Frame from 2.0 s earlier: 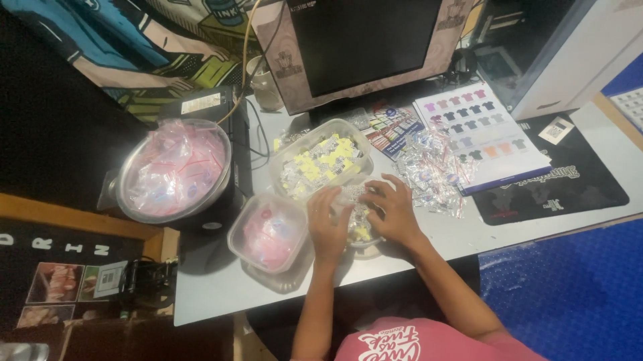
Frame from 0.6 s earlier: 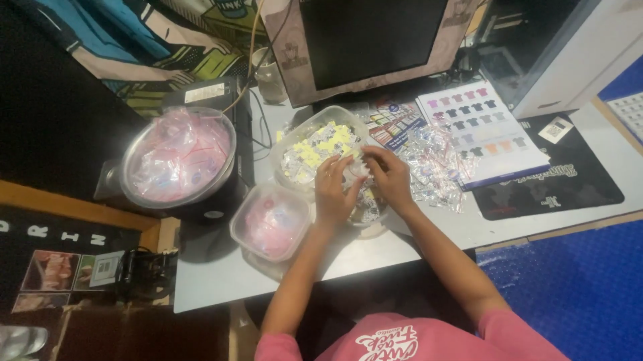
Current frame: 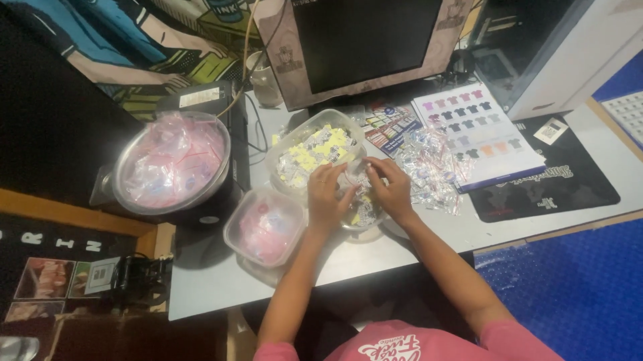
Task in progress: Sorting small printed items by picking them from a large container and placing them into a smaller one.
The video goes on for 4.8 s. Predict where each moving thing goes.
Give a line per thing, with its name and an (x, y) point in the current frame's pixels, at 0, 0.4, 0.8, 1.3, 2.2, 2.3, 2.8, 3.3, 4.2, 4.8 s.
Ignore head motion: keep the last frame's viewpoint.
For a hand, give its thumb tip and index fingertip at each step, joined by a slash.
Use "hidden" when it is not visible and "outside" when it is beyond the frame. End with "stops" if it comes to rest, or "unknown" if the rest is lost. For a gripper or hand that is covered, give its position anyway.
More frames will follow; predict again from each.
left hand: (358, 186)/(345, 165) (359, 190)/(349, 168) (363, 193)/(354, 172) (367, 193)/(366, 177) (361, 192)/(355, 173) (355, 188)/(347, 170) (345, 181)/(334, 162) (347, 184)/(337, 164) (362, 194)/(353, 172) (357, 193)/(349, 173)
right hand: (368, 169)/(364, 162) (361, 177)/(358, 174) (363, 179)/(358, 177) (357, 184)/(357, 175) (363, 181)/(355, 169) (365, 177)/(360, 167) (360, 192)/(359, 187) (364, 170)/(365, 167) (359, 179)/(366, 180) (355, 185)/(361, 181)

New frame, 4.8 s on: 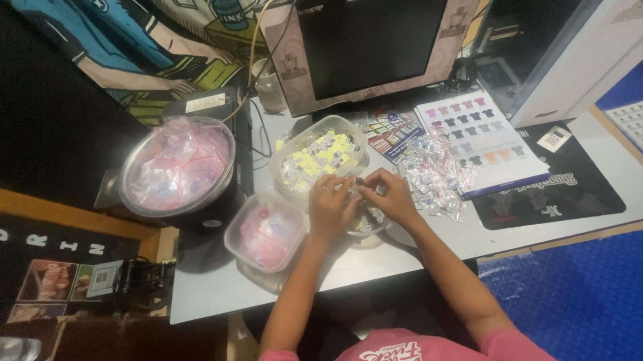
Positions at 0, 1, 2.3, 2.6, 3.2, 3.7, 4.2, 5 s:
left hand: (360, 198)/(352, 178) (363, 200)/(353, 177) (345, 180)/(335, 166) (364, 193)/(345, 167) (346, 182)/(334, 166) (345, 186)/(336, 167) (345, 185)/(337, 169) (366, 203)/(353, 175)
right hand: (358, 190)/(364, 186) (362, 183)/(361, 176) (359, 189)/(373, 174) (359, 191)/(370, 179) (358, 191)/(364, 173) (358, 193)/(362, 176) (356, 190)/(360, 177) (362, 185)/(364, 182)

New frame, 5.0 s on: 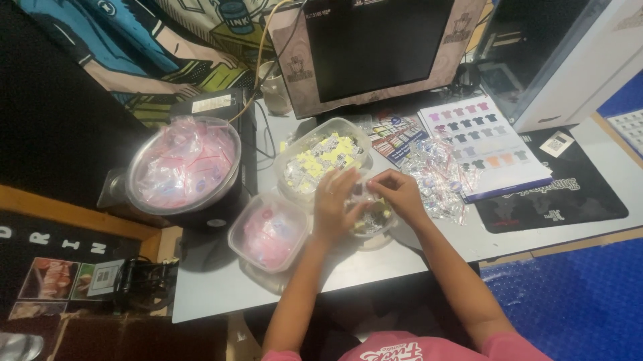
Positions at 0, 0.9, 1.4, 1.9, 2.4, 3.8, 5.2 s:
small clear zip bag: (360, 192) (348, 187) (348, 186) (351, 186) (354, 181) (360, 192) (357, 190)
left hand: (370, 204)/(358, 176) (357, 189)/(341, 171) (360, 191)/(343, 172) (361, 192)/(344, 172) (355, 190)/(340, 170) (369, 201)/(361, 179) (352, 188)/(338, 168)
right hand: (366, 186)/(368, 183) (364, 198)/(360, 192) (366, 210)/(362, 204) (365, 204)/(364, 202) (365, 191)/(365, 177) (366, 187)/(365, 183) (365, 194)/(373, 176)

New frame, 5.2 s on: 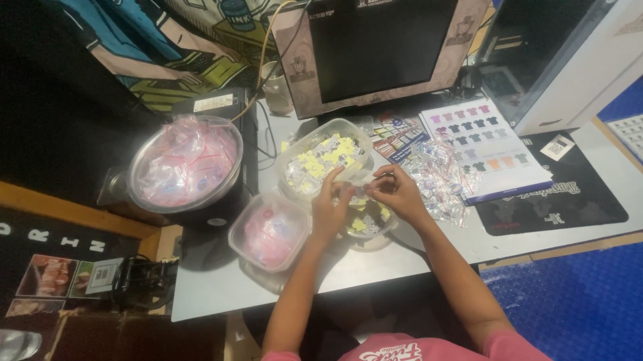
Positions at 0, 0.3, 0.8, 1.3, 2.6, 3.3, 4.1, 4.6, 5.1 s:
left hand: (353, 188)/(340, 168) (356, 191)/(344, 169) (361, 194)/(349, 172) (363, 197)/(352, 173) (358, 193)/(344, 171) (351, 188)/(341, 173) (349, 185)/(339, 177) (352, 185)/(344, 179) (357, 192)/(349, 181)
right hand: (367, 194)/(374, 176) (367, 194)/(373, 177) (367, 195)/(371, 181) (366, 194)/(368, 187) (364, 195)/(362, 185) (367, 200)/(363, 182) (367, 194)/(366, 182) (367, 193)/(364, 188) (369, 192)/(368, 190)

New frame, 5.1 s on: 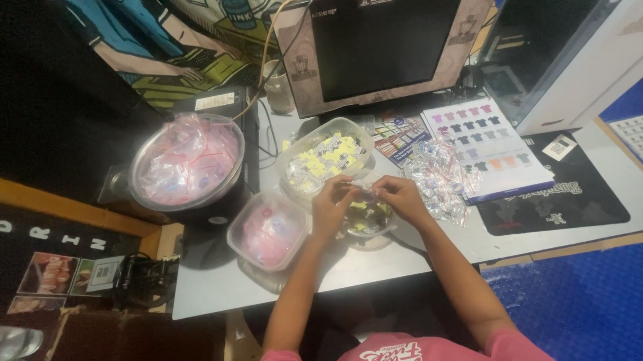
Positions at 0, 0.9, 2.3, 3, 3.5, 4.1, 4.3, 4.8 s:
left hand: (359, 192)/(351, 180) (370, 199)/(355, 173) (372, 201)/(358, 178) (370, 201)/(356, 179) (374, 206)/(365, 182) (380, 205)/(372, 187) (379, 206)/(373, 187) (352, 187)/(346, 169)
right hand: (371, 191)/(369, 190) (369, 185)/(370, 181) (381, 181)/(385, 164) (369, 188)/(372, 185) (368, 196)/(369, 190) (369, 201)/(374, 195) (368, 199)/(375, 189) (370, 193)/(380, 181)

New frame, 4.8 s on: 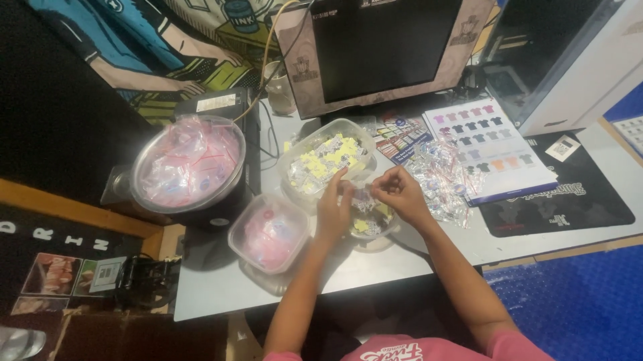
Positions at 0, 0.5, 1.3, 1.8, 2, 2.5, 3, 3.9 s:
right hand: (371, 194)/(382, 182) (370, 193)/(381, 182) (371, 190)/(376, 176) (372, 192)/(377, 176) (370, 195)/(372, 177) (371, 194)/(372, 178) (372, 192)/(373, 186) (369, 189)/(368, 184)

